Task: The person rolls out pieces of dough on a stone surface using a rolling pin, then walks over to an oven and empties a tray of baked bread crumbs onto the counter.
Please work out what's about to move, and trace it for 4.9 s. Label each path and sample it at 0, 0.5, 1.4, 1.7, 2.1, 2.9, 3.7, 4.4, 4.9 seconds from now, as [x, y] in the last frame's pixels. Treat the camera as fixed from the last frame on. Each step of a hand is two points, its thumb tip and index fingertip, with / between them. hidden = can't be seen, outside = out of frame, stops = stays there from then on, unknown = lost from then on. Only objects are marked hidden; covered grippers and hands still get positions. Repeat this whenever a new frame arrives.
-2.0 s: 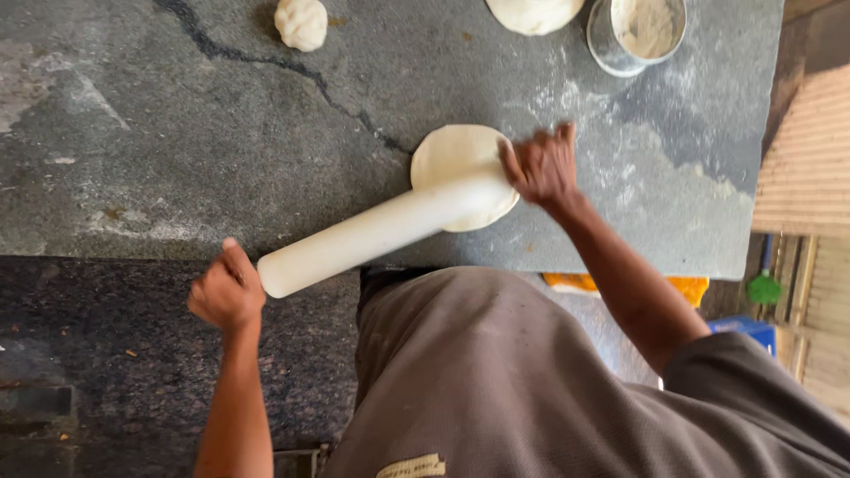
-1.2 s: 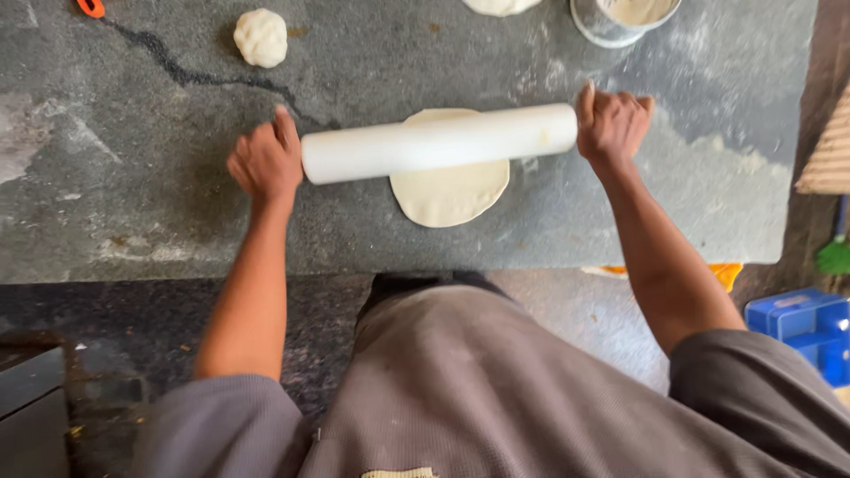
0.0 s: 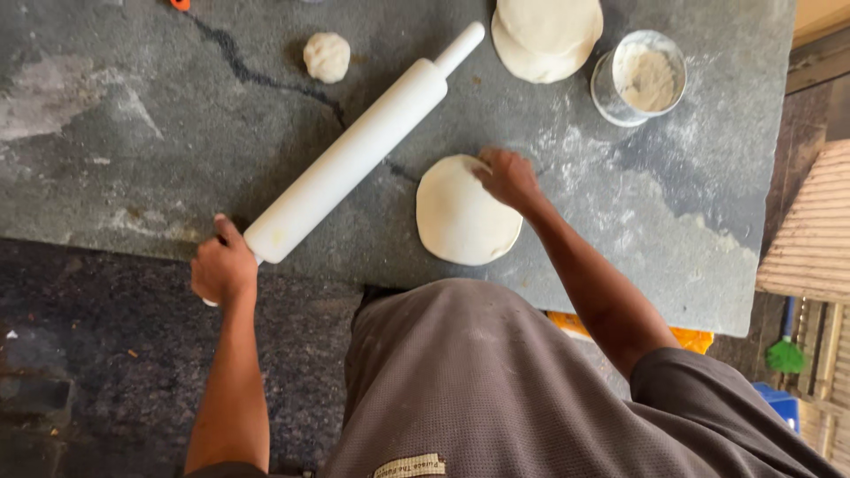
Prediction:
white rolling pin: [347, 161] [352, 175] [350, 180] [354, 163] [358, 143] [369, 153] [374, 157] [377, 163] [387, 159]
flat dough disc: [469, 210] outside outside outside outside outside outside outside hidden
piece of dough: [327, 57] [327, 57] [347, 67] [640, 26] [626, 84] [610, 108] [611, 111] [610, 120] [499, 183]
left hand: [219, 217]/[232, 251] [225, 230]/[246, 266] [221, 233]/[247, 266] [228, 220]/[247, 250] [243, 204]/[255, 230] [249, 213]/[260, 239] [248, 223]/[264, 248] [251, 223]/[276, 253] [254, 218]/[273, 248]
right hand: [470, 170]/[479, 162] [600, 33]/[590, 33] [364, 68]/[376, 40] [634, 34]/[654, 15] [609, 103]/[618, 92] [627, 109]/[627, 85] [620, 119]/[607, 109] [607, 125]/[620, 104] [533, 175]/[542, 152]

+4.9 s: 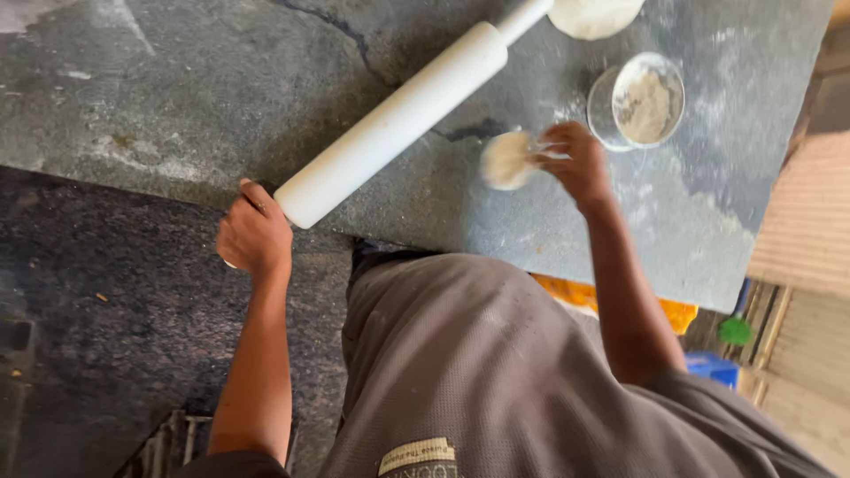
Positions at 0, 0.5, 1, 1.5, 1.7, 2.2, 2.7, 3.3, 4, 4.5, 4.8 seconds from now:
white rolling pin: [392, 125] [387, 131] [414, 185] [463, 183] [467, 140] [462, 140] [477, 131] [456, 203] [350, 138] [345, 144] [353, 145]
piece of dough: [507, 159] [474, 181] [474, 181] [474, 181] [474, 181] [474, 181] [474, 181] [474, 181] [493, 151] [519, 135] [454, 165]
left hand: [243, 181]/[263, 215] [238, 180]/[259, 218] [250, 166]/[254, 206] [332, 88]/[317, 130] [334, 54]/[319, 94] [339, 34]/[317, 76] [338, 37]/[320, 78] [314, 176]/[298, 212] [246, 228]/[271, 260] [239, 230]/[264, 262] [246, 234]/[268, 261]
right hand: [544, 154]/[555, 129] [549, 59]/[561, 37] [569, 114]/[574, 150] [602, 190]/[607, 183] [605, 157]/[605, 143] [599, 162]/[600, 180] [612, 140]/[607, 166] [591, 153]/[590, 188] [523, 130]/[526, 110] [505, 155]/[505, 138] [491, 157]/[486, 143]

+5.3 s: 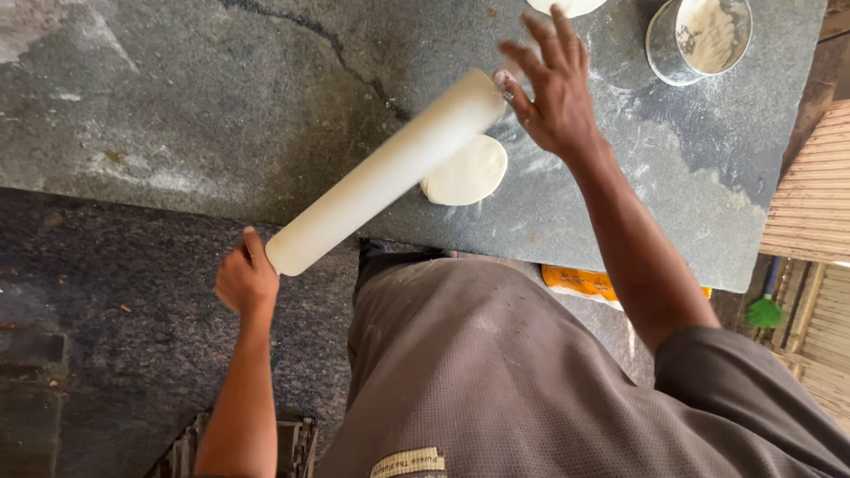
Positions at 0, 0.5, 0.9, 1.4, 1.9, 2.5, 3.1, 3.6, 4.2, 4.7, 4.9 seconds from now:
white rolling pin: [386, 171] [470, 186] [451, 160] [458, 108] [464, 162] [465, 218] [346, 148] [384, 175] [478, 196] [467, 204] [472, 180]
piece of dough: [466, 171] [466, 171] [466, 171] [466, 171] [466, 171] [466, 171] [443, 148] [476, 162] stops
left hand: [249, 230]/[266, 264] [316, 160]/[316, 199] [303, 137]/[300, 183] [295, 70]/[290, 111] [297, 114]/[295, 159] [317, 191]/[310, 226] [261, 247]/[297, 272] [252, 239]/[266, 266] [338, 142]/[328, 175] [335, 136]/[322, 175] [334, 111]/[318, 152]
right hand: [511, 77]/[515, 60] [603, 118]/[618, 143] [591, 110]/[597, 133] [597, 75]/[605, 102] [599, 121]/[605, 150] [584, 151]/[596, 183] [460, 116]/[473, 93] [542, 151]/[568, 124] [604, 164]/[608, 193] [599, 178]/[609, 200] [606, 162]/[610, 189]

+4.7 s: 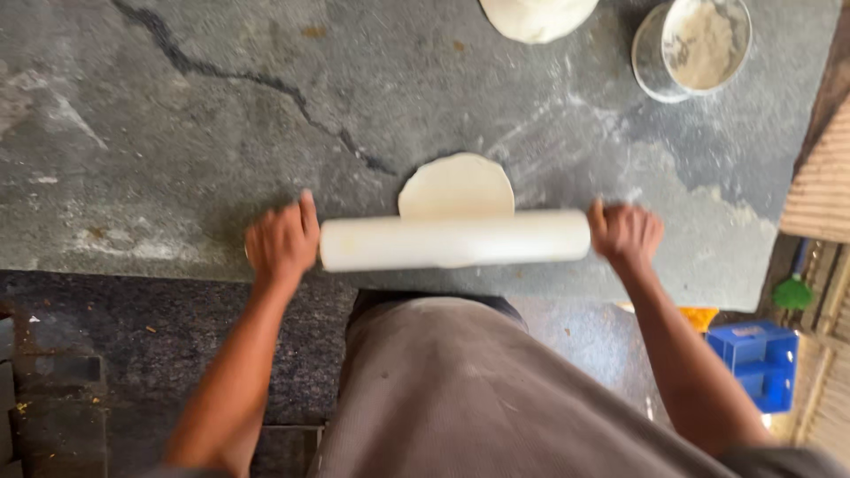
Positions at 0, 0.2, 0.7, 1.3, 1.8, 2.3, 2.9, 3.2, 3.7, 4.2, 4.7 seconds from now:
white rolling pin: [454, 240] [458, 215] [448, 246] [373, 225] [380, 224] [432, 258] [485, 145] [493, 234] [495, 165] [424, 233] [339, 211]
piece of dough: [457, 200] [457, 200] [457, 200] [457, 200] [492, 199] [494, 187] [494, 187] [494, 187] [494, 187] [494, 187] [464, 188]
left hand: [308, 190]/[300, 227] [304, 164]/[295, 204] [303, 205]/[295, 236] [264, 313]/[295, 335] [261, 305]/[287, 329] [278, 241]/[281, 263] [327, 92]/[317, 123] [333, 179]/[331, 209] [340, 131]/[328, 163] [290, 278]/[300, 297] [242, 317]/[276, 340]
right hand: [598, 198]/[611, 217] [605, 179]/[612, 205] [585, 204]/[600, 226] [483, 136]/[507, 106] [550, 196]/[561, 183] [588, 185]/[595, 213] [659, 121]/[655, 140] [655, 195]/[654, 214] [664, 147]/[656, 167] [676, 163]/[645, 137] [410, 211]/[423, 167]

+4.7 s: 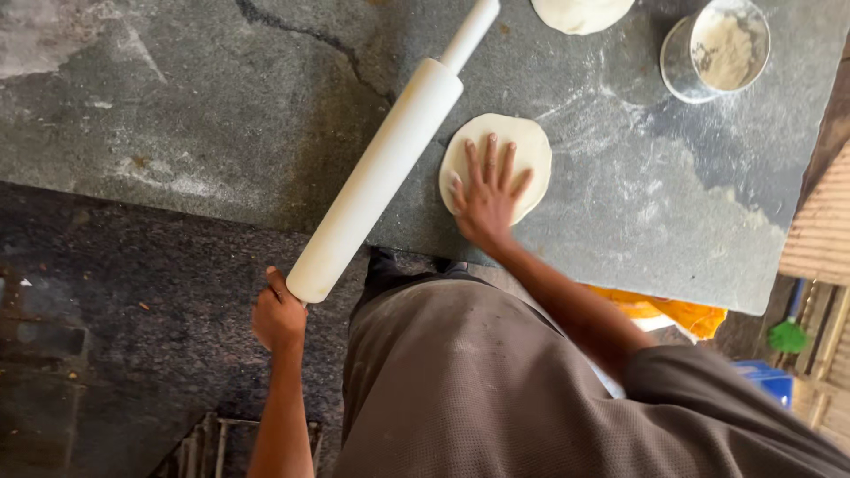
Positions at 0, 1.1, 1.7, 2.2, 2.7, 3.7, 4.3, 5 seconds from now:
white rolling pin: [376, 181] [424, 231] [462, 149] [461, 219] [378, 177] [349, 142] [338, 146] [337, 157]
piece of dough: [495, 169] [491, 188] [491, 188] [491, 188] [491, 188] outside outside outside
stack of dough discs: [582, 13] [582, 13] [582, 13] [582, 13] [582, 13] [582, 13] outside outside
left hand: [273, 268]/[297, 300] [284, 213]/[286, 245] [321, 117]/[312, 154] [323, 211]/[321, 247] [259, 258]/[285, 291] [374, 96]/[342, 102] [370, 97]/[339, 106] [377, 104]/[343, 112]
right hand: [446, 183]/[462, 142] [555, 162]/[576, 198] [600, 94]/[606, 116] [592, 145]/[606, 178] [502, 95]/[510, 68] outside outside outside

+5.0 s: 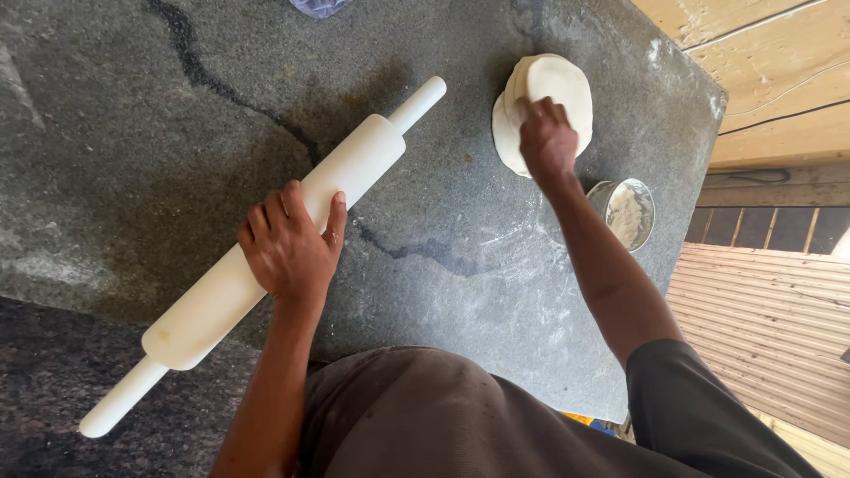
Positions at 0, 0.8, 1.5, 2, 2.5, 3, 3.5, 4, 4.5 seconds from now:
white rolling pin: [276, 242] [278, 242] [282, 235] [279, 233] [280, 223] [278, 221] [282, 223] [273, 222] [272, 215]
piece of dough: [556, 98] [561, 95] [580, 88] [611, 98] [535, 119] [524, 112] [530, 123] [528, 130] [523, 131]
stack of dough discs: [539, 114] [543, 115] [550, 110] [553, 112] [529, 110] [524, 103] [527, 111] stops
left hand: [335, 193]/[291, 191] [334, 194]/[291, 190] [330, 190]/[289, 189] [322, 189]/[279, 185] [322, 177]/[279, 172] [313, 173]/[270, 168] [317, 179]/[272, 173] [309, 174]/[268, 171] [306, 170]/[264, 167]
right hand: [535, 113]/[530, 105] [533, 125]/[543, 113] [604, 94]/[615, 74] [575, 120]/[571, 92] [551, 111]/[581, 89] [554, 110]/[573, 103] [521, 105]/[527, 58] [528, 106]/[546, 68] [528, 111]/[536, 96]

